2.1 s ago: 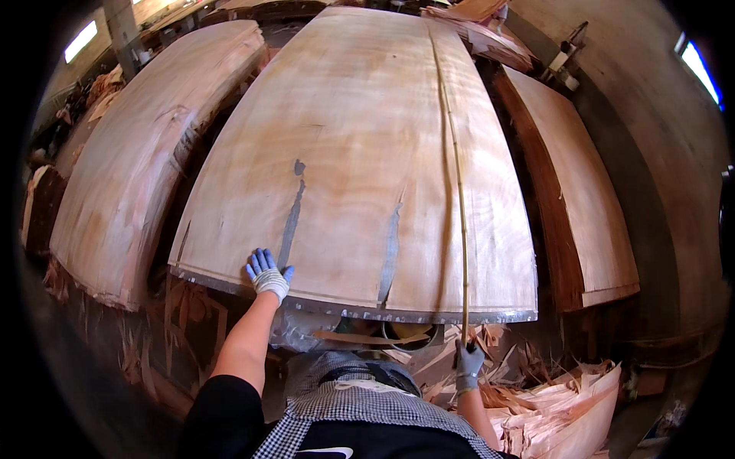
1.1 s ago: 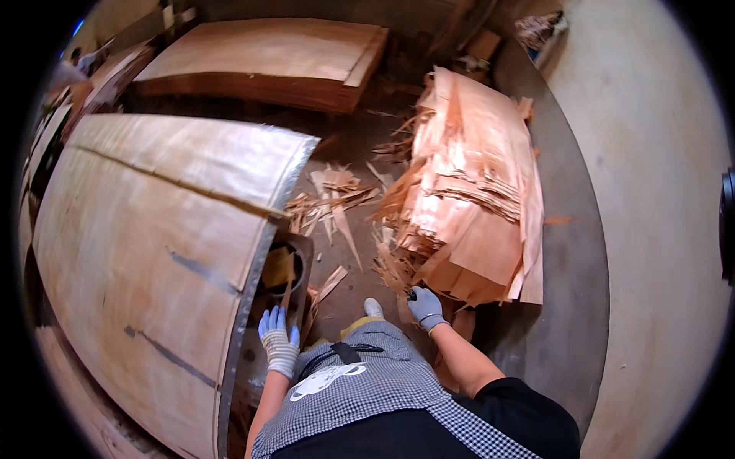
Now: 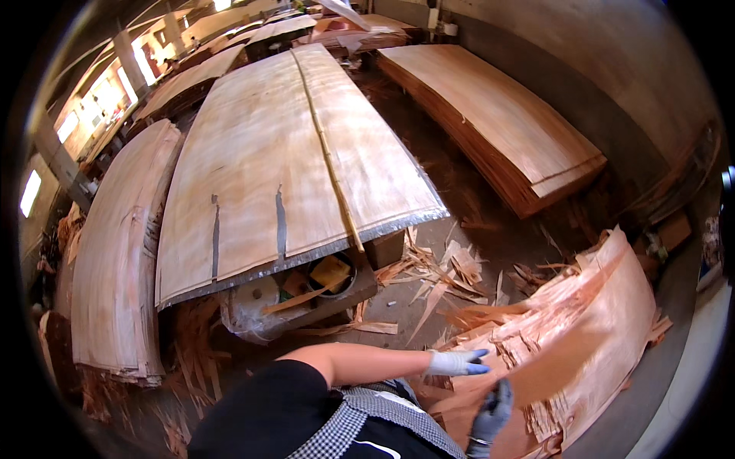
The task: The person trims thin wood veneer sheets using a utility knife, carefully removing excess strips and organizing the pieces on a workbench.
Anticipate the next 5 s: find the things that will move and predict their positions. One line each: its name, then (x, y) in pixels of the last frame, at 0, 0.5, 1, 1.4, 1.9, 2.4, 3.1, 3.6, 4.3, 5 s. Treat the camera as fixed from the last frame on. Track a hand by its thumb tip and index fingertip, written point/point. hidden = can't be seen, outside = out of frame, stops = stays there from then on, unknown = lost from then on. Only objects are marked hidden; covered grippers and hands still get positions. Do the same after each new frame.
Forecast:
black utility knife: (491, 399) (474, 333) (476, 231) (542, 162) (491, 93) (461, 60) (349, 34) (301, 47) (268, 90) (267, 92)
irregular wide veneer sheet: (546, 367) (470, 215) (456, 159) (493, 144) (465, 116) (439, 74) (355, 45) (311, 53) (286, 87) (275, 90)
left hand: (486, 372)/(488, 355) (440, 260)/(444, 252) (446, 200)/(455, 197) (508, 164)/(506, 171) (468, 125)/(473, 127) (431, 78)/(440, 80) (337, 41)/(331, 40) (303, 58)/(297, 59) (285, 88)/(276, 89) (269, 104)/(262, 106)
right hand: (493, 395)/(502, 383) (478, 305)/(487, 294) (469, 217)/(466, 218) (535, 160)/(534, 158) (488, 92)/(485, 88) (456, 57)/(455, 56) (348, 33)/(345, 32) (303, 49)/(294, 48) (268, 89)/(268, 90) (272, 88)/(269, 93)

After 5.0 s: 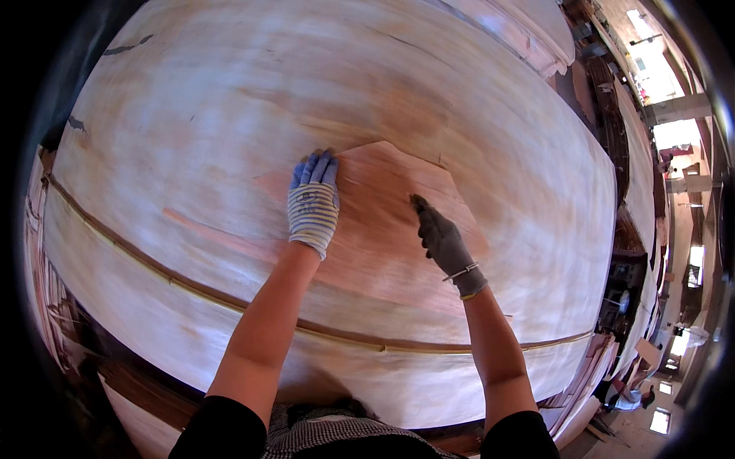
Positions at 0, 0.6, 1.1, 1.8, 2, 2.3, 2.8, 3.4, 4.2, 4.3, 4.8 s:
black utility knife: (416, 203) (369, 203) (466, 235) (446, 236) (458, 245) (455, 174) (405, 322) outside (479, 262) (468, 240) (466, 245)
irregular wide veneer sheet: (373, 224) (396, 244) (396, 244) (396, 244) (396, 244) (396, 244) (373, 267) (371, 310) stops
small leaf-shaped veneer patch: hidden hidden hidden hidden hidden hidden (403, 213) (403, 213) (403, 213) (405, 210) (385, 199)
short piece of tape: hidden hidden hidden hidden hidden hidden hidden hidden (461, 291) (448, 267) (452, 239)
left hand: (331, 182)/(333, 158) (333, 183)/(333, 157) (392, 221)/(394, 206) (392, 221)/(394, 207) (390, 220)/(389, 205) (398, 227)/(399, 207) (358, 312)/(370, 278) unknown
right hand: (420, 226)/(416, 210) (380, 214)/(382, 211) (469, 237)/(476, 236) (444, 239)/(454, 234) (459, 251)/(466, 248) (455, 184)/(461, 179) (400, 322)/(404, 315) unknown

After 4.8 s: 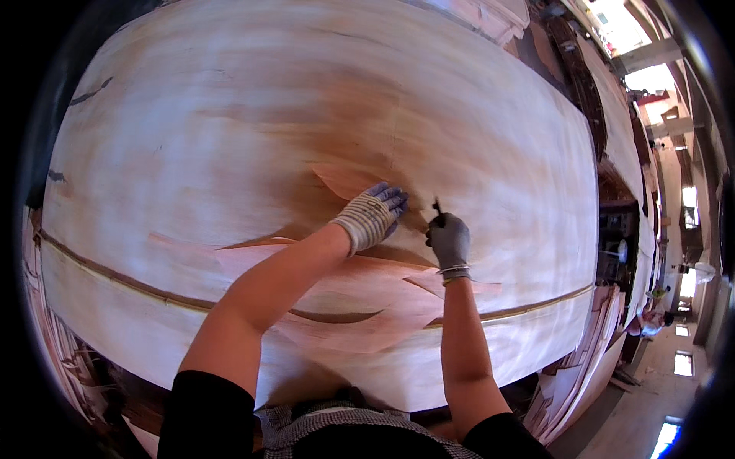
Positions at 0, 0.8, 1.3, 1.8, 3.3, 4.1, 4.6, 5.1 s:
black utility knife: (439, 215) (423, 256) (441, 327) (224, 447) hidden hidden hidden hidden
irregular wide veneer sheet: (350, 293) (319, 291) (274, 396) (190, 443) hidden hidden hidden hidden
short piece of tape: (420, 210) (325, 191) (325, 191) (325, 191) hidden hidden hidden hidden
left hand: (393, 223)/(403, 205) (334, 243)/(332, 221) (259, 400)/(259, 388) (183, 443)/(179, 433) unknown
right hand: (429, 221)/(429, 225) (412, 263)/(414, 256) (443, 323)/(436, 315) (220, 449)/(218, 441) unknown

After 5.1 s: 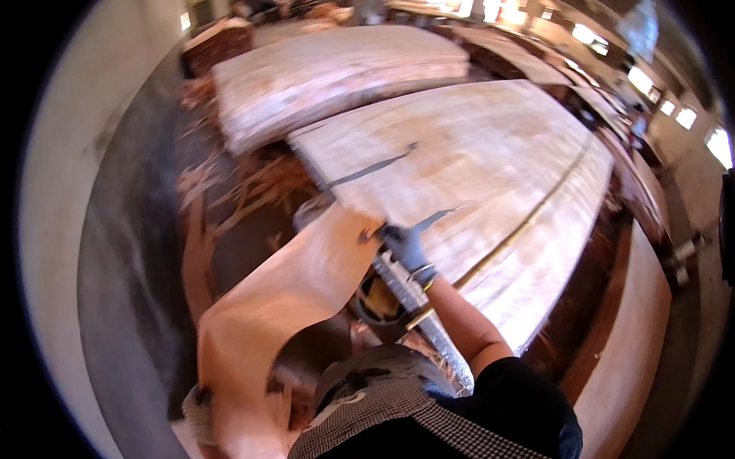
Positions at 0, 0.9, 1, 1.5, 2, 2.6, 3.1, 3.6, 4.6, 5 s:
black utility knife: (385, 235) (346, 224) (330, 209) (338, 202) (361, 245) (411, 263) (416, 270) (409, 249) (384, 251) (447, 232)
long veneer strip with knot hole: (276, 298) (249, 173) (259, 151) (322, 116) (414, 160) (440, 186) (438, 192) (448, 179) stops
left hand: (206, 389)/(206, 382) (205, 123)/(212, 122) (223, 96)/(230, 97) (340, 48)/(343, 52) (479, 132)/(491, 133) (407, 213)/(423, 202) (407, 217)/(423, 204) (426, 222)/(437, 229) (463, 211)/(476, 203) (457, 213)/(475, 204)
right hand: (382, 231)/(381, 234) (330, 229)/(344, 215) (323, 211)/(341, 188) (336, 199)/(342, 200) (358, 242)/(368, 248) (400, 256)/(407, 262) (409, 265)/(415, 271) (407, 246)/(407, 253) (376, 253)/(381, 258) (441, 237)/(445, 240)

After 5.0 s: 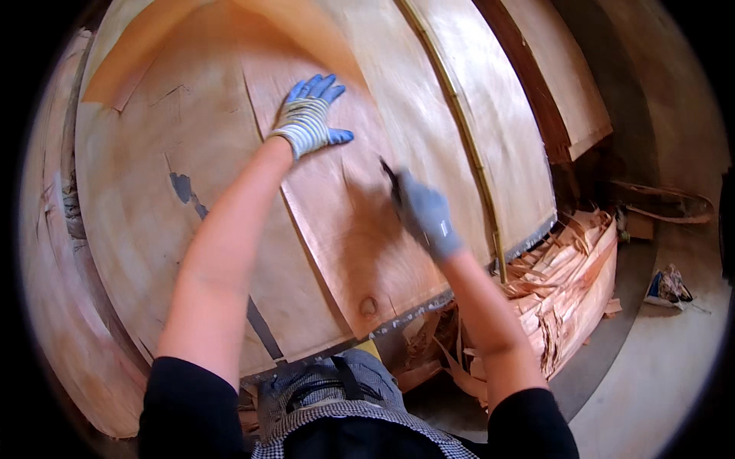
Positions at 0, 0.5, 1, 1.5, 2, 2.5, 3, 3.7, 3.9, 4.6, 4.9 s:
black utility knife: (389, 176) (431, 289) (393, 275) (386, 266) (416, 243) (311, 211) (184, 316) (274, 278) (273, 310) (302, 273) (323, 285)
long veneer strip with knot hole: (322, 155) (322, 155) (321, 97) (160, 29) hidden hidden (55, 225) (182, 197) (172, 190) (219, 238) (241, 253)
narrow pointed veneer patch: hidden hidden (378, 192) (368, 195) (383, 202) (393, 203) stops
left hand: (347, 131)/(341, 87) (343, 134)/(337, 88) (334, 45)/(334, 28) unknown
right hand: (399, 193)/(405, 187) (429, 305)/(438, 295) (396, 275)/(401, 273) (390, 271)/(396, 269) (411, 251)/(413, 245) (263, 238)/(258, 176) (175, 331)/(173, 310) (253, 287)/(261, 284) (268, 321)/(275, 316) (294, 288)/(307, 277) (313, 303)/(323, 291)

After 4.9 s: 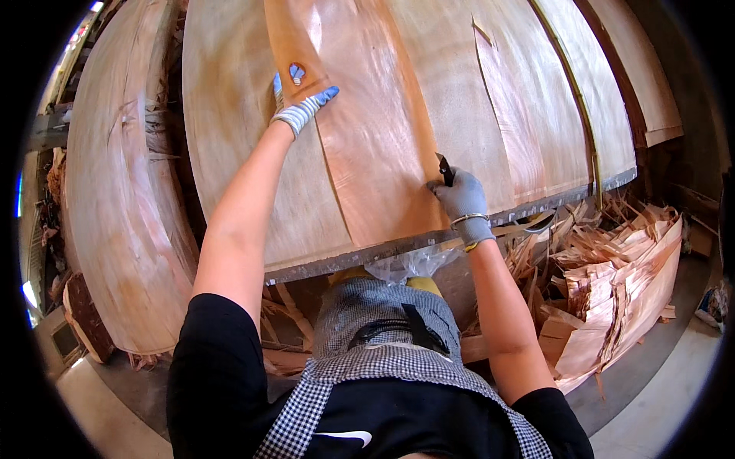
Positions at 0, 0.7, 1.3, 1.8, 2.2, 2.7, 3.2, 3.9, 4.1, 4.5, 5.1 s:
black utility knife: (444, 170) (393, 164) (385, 222) (378, 270) (377, 80) (412, 162) (370, 204) (371, 199) (380, 198) (378, 183) (353, 217)
long veneer strip with knot hole: (370, 126) (350, 44) (350, 44) (350, 44) (350, 44) (350, 44) outside (232, 45) (226, 79) (208, 99) (224, 146)
wide pointed veneer patch: hidden hidden hidden hidden hidden hidden (382, 111) (355, 110) (356, 113) (343, 120) (335, 122)
left hand: (303, 66)/(313, 64) outside (332, 23)/(344, 8) (337, 36)/(339, 8) (333, 49)/(335, 11) (332, 48)/(334, 10) (360, 27)/(370, 6) (202, 68)/(214, 62) (201, 93)/(212, 83) (201, 130)/(200, 118) (212, 111)/(211, 102)
right hand: (433, 186)/(442, 178) (387, 170)/(393, 178) (331, 33)/(340, 38) (383, 280)/(389, 271) (379, 90)/(386, 85) (412, 174)/(423, 170) (375, 213)/(378, 199) (375, 208)/(378, 194) (381, 201)/(382, 191) (375, 182)/(381, 179) (351, 221)/(352, 206)

